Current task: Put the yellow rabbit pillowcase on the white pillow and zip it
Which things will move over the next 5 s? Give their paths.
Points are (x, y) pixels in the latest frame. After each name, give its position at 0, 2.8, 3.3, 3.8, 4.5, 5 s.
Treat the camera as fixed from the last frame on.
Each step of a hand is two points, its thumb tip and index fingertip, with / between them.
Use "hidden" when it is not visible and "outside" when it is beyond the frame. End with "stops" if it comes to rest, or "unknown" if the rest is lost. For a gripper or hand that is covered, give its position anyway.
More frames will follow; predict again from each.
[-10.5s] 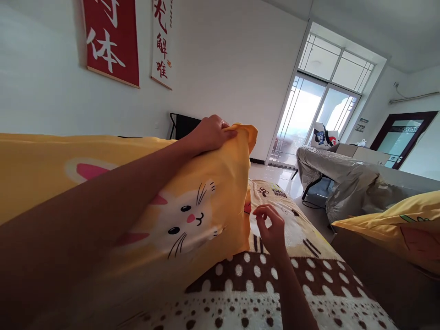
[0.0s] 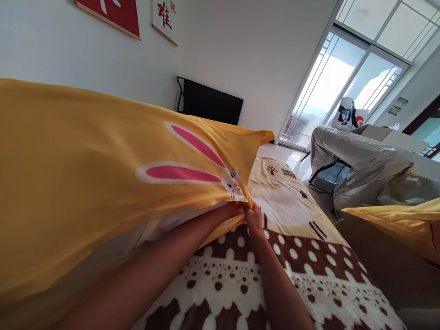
white pillow in yellow rabbit pillowcase: (127, 179) (124, 179) (124, 186) (119, 193) (202, 195) (238, 222)
right hand: (245, 205)/(241, 207) (240, 209)/(243, 213) (251, 206)/(249, 198) (241, 208)/(240, 213) (154, 289)/(159, 286) (162, 298)/(168, 296)

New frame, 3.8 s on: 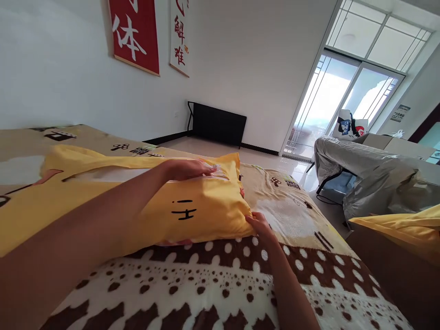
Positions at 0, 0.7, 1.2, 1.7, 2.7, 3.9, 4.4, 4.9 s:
white pillow in yellow rabbit pillowcase: (141, 202) (208, 200) (240, 227) (238, 225) (180, 239) (156, 251) (187, 242) (208, 236)
left hand: (218, 172)/(213, 183) (251, 110)/(246, 119) (186, 222)/(173, 233) (195, 238)/(204, 244) unknown
right hand: (244, 217)/(244, 221) (166, 285)/(170, 283) (173, 293)/(178, 292) (296, 270)/(291, 277) outside (285, 242)/(283, 246) unknown

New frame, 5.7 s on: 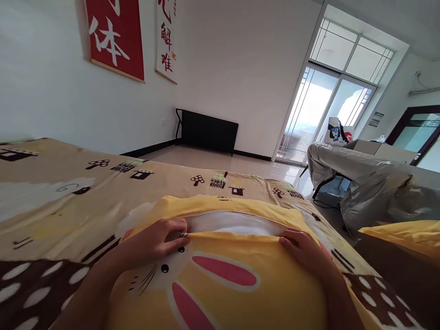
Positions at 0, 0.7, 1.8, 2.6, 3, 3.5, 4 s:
white pillow in yellow rabbit pillowcase: (220, 270) (227, 264) (224, 264) (225, 229) (219, 238) (227, 236) (228, 238)
left hand: (190, 239)/(177, 246) (198, 216)/(194, 224) (167, 206)/(162, 218) (161, 187)/(145, 205) (180, 235)/(153, 246) (137, 235)/(140, 243) (217, 247)/(211, 238)
right hand: (280, 237)/(280, 248) (281, 226)/(278, 232) (300, 223)/(298, 221) (307, 212)/(303, 216) (289, 240)/(301, 245) (311, 247)/(317, 257) (309, 253)/(318, 275)

